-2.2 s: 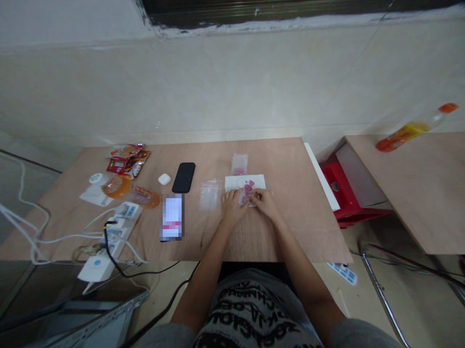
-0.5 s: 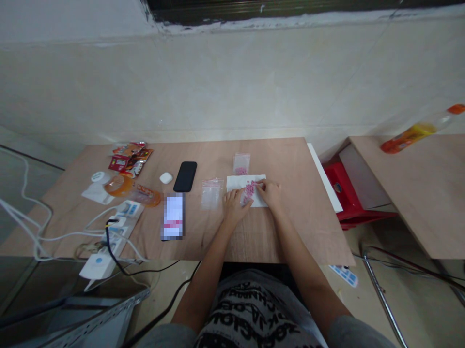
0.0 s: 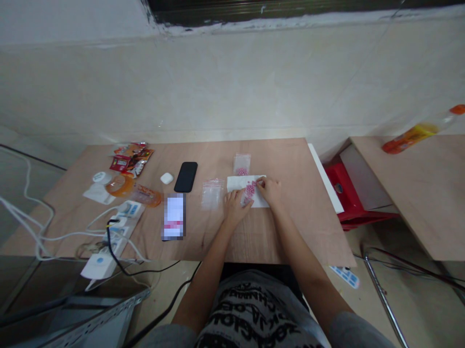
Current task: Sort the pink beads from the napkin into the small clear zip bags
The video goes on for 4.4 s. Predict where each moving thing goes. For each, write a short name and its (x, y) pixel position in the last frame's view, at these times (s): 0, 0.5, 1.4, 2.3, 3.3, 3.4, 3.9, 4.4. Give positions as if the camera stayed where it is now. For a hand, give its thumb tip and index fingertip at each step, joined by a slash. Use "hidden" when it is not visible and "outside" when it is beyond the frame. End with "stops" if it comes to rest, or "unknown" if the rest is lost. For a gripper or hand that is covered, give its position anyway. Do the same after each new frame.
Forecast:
left hand: (251, 201)/(245, 190) (251, 202)/(246, 190) (249, 202)/(244, 192) (256, 200)/(252, 201) (249, 198)/(254, 198) (248, 198)/(252, 200) (249, 201)/(249, 205) (253, 201)/(254, 203)
right hand: (257, 182)/(257, 182) (256, 194)/(255, 194) (255, 199)/(256, 201) (256, 200)/(256, 195) (263, 195)/(266, 188) (262, 195)/(266, 189) (258, 198)/(261, 190) (256, 201)/(255, 192)

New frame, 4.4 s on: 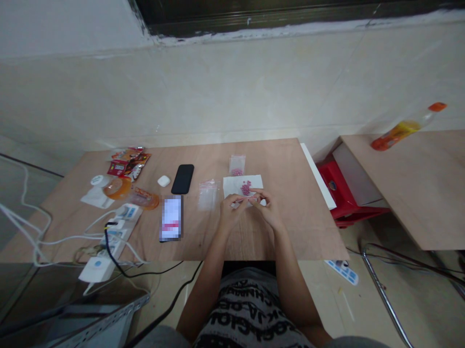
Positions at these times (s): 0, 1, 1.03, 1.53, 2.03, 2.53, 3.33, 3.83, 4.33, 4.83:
small clear zip bag with pink beads: (247, 202) (249, 199) (249, 199) (230, 162) (234, 164) stops
small clear zip bag: hidden hidden hidden hidden hidden hidden (208, 189) (212, 189) (243, 204) (243, 196)
left hand: (247, 199)/(248, 201) (243, 196)/(245, 197) (242, 195)/(244, 197) (221, 153)/(223, 156) unknown
right hand: (249, 199)/(248, 191) (258, 194)/(257, 186) (258, 194)/(259, 184) (260, 197)/(260, 195) (259, 197)/(258, 198) (259, 198)/(258, 199) (259, 198)/(258, 199) (259, 197)/(257, 200) (249, 200)/(249, 204) (249, 203)/(248, 208)

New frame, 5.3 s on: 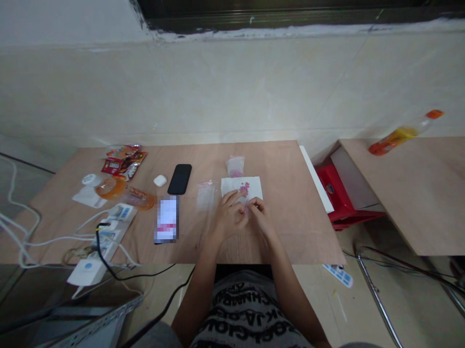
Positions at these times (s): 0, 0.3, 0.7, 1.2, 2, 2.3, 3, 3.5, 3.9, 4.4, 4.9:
left hand: (245, 214)/(242, 216) (248, 217)/(244, 199) (243, 212)/(241, 197) (238, 201)/(234, 189) (238, 204)/(236, 191) stops
right hand: (249, 205)/(249, 210) (248, 205)/(249, 210) (247, 202)/(247, 206) (246, 196)/(247, 196) (243, 199)/(243, 199) (241, 200)/(240, 201) (248, 195)/(248, 194) (248, 193)/(249, 195) (244, 196)/(243, 197) (245, 196)/(244, 197) (247, 195)/(246, 195)

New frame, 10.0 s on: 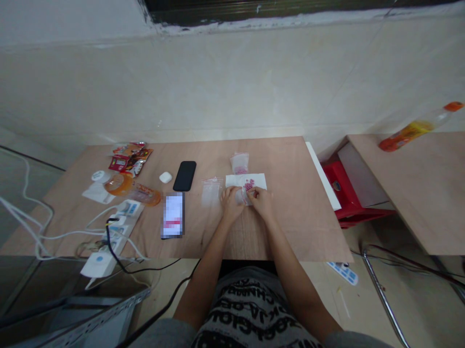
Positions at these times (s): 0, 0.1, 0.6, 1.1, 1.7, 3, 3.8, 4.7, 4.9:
right hand: (248, 191)/(248, 193) (247, 191)/(247, 193) (248, 192)/(248, 193) (254, 189)/(253, 188) (253, 189)/(253, 189) (252, 190)/(252, 191) (251, 189)/(251, 190) (242, 199)/(242, 202) (244, 201)/(244, 203)

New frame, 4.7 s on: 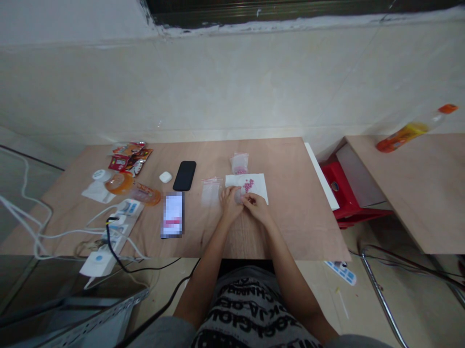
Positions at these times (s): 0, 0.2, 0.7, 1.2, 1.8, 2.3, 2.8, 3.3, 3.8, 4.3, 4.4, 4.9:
small clear zip bag: (240, 196) (240, 197) (245, 212) (247, 213) (248, 213) (249, 213) (249, 214) (252, 212) (251, 212) (252, 216) (252, 217) (240, 193)
left hand: (242, 200)/(241, 188) (244, 202)/(240, 186) (250, 205)/(243, 195) (252, 205)/(243, 196) (254, 204)/(246, 196) (252, 203)/(242, 201) (253, 203)/(244, 198) (248, 202)/(246, 192) (247, 202)/(240, 193) (252, 205)/(242, 194) (253, 206)/(244, 195) (238, 189)/(229, 180)
right hand: (242, 198)/(241, 202) (244, 201)/(244, 203) (252, 203)/(253, 197) (253, 205)/(257, 203) (257, 203)/(259, 202) (255, 203)/(257, 200) (254, 204)/(258, 200) (259, 200)/(262, 196) (260, 201)/(263, 197) (257, 204)/(259, 200) (256, 204)/(259, 200) (263, 201)/(266, 195)

